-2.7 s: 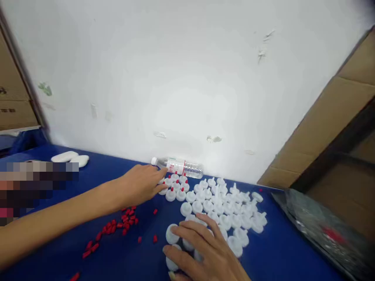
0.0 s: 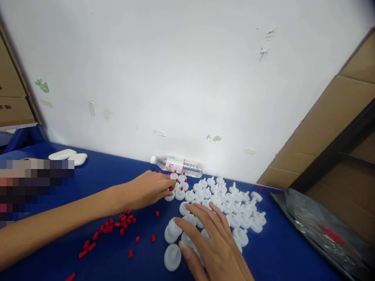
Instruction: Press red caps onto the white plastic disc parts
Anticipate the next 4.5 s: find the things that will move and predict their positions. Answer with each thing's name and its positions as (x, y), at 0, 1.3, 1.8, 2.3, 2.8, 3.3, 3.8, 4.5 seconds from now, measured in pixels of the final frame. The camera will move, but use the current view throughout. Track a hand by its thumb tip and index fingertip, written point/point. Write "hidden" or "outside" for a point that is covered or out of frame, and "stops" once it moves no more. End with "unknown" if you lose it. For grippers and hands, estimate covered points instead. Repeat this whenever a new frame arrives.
white plastic disc part: (170, 196) hidden (178, 214) (172, 209) stops
white plastic disc part: (160, 179) (160, 179) (160, 179) (160, 179) (160, 179) (158, 187) (185, 234) (187, 233)
left hand: (171, 191)/(168, 194) (171, 202)/(169, 206) (185, 206)/(180, 209) (166, 174)/(168, 175) (161, 180)/(158, 181) (165, 181)/(166, 188) (191, 219)/(193, 223) (191, 224)/(179, 233)
right hand: (185, 242)/(175, 221) (192, 237)/(179, 238) (195, 244)/(178, 251) (184, 259)/(172, 271) (202, 246)/(180, 248) (200, 241)/(179, 241) (189, 239)/(177, 232) (188, 247)/(179, 232)

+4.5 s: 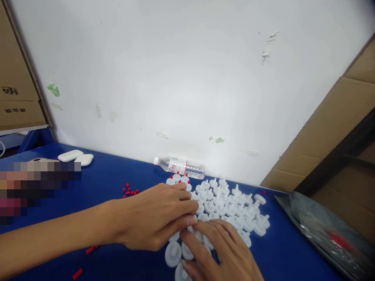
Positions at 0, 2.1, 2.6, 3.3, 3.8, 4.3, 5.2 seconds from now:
white plastic disc part: (171, 182) (178, 185) (197, 239) hidden hidden hidden hidden
white plastic disc part: (178, 187) (178, 187) (178, 187) (178, 187) (177, 188) (195, 207) hidden
left hand: (194, 224)/(182, 233) (179, 175)/(167, 184) (205, 223)/(180, 237) (166, 187)/(155, 190) (174, 188)/(181, 184) (194, 204)/(185, 202) (174, 187)/(166, 191)

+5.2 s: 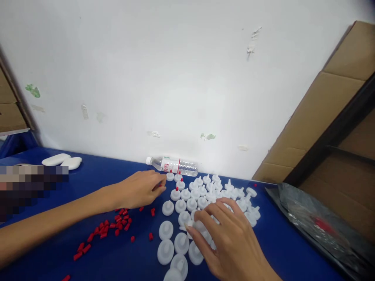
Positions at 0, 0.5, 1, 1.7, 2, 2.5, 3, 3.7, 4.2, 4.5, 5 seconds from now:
white plastic disc part: (175, 194) (173, 197) (191, 208) hidden hidden hidden hidden hidden hidden hidden hidden
white plastic disc part: (180, 185) (180, 185) (180, 185) (180, 185) (180, 185) (179, 186) (200, 207) hidden hidden hidden hidden
white plastic disc part: (170, 176) (170, 176) (170, 176) (170, 176) (170, 176) hidden hidden hidden hidden (197, 205) hidden
left hand: (166, 186)/(158, 191) (171, 191)/(177, 191) (185, 199)/(182, 204) (171, 189)/(163, 196) (169, 192)/(175, 189) (184, 186)/(181, 182) (211, 201)/(190, 208) (176, 182)/(170, 180) (181, 176)/(174, 178) (202, 193)/(186, 204) (178, 148)/(167, 158)
right hand: (193, 222)/(194, 221) (200, 217)/(193, 212) (191, 230)/(178, 211) (200, 216)/(192, 210) (200, 214)/(194, 214) (208, 208)/(199, 207) (202, 217)/(194, 212) (192, 227)/(188, 215) (198, 218)/(190, 206) (201, 221)/(193, 207) (205, 222)/(204, 221)

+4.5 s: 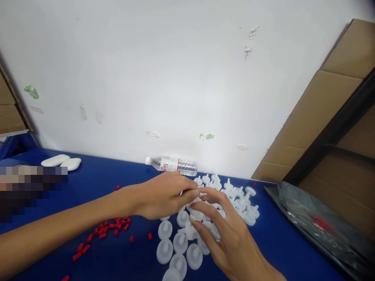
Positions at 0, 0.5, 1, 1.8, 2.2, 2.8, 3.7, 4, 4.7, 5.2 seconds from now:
white plastic disc part: (178, 178) (178, 178) (178, 178) (201, 199) (201, 201) hidden hidden hidden hidden hidden
left hand: (201, 192)/(185, 204) (177, 148)/(165, 158) (180, 176)/(178, 171) (202, 194)/(197, 192) (206, 199)/(190, 204) (187, 168)/(168, 176) (185, 178)/(169, 189) (174, 157)/(166, 175) (110, 162)/(113, 172) (120, 171)/(118, 182)
right hand: (200, 220)/(192, 206) (204, 221)/(203, 221) (202, 208)/(199, 210) (198, 217)/(190, 207) (204, 213)/(194, 211) (206, 210)/(199, 206) (211, 210)/(200, 208) (236, 191)/(226, 184) (241, 182)/(229, 180) (245, 181)/(232, 179)

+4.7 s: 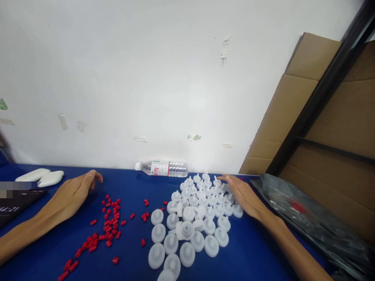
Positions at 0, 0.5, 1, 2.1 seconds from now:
left hand: (96, 172)/(101, 182) (108, 179)/(107, 191) (114, 187)/(107, 204) (122, 262)/(121, 263)
right hand: (228, 179)/(218, 178) (231, 178)/(221, 177) (227, 180)/(218, 183) (220, 185)/(219, 186)

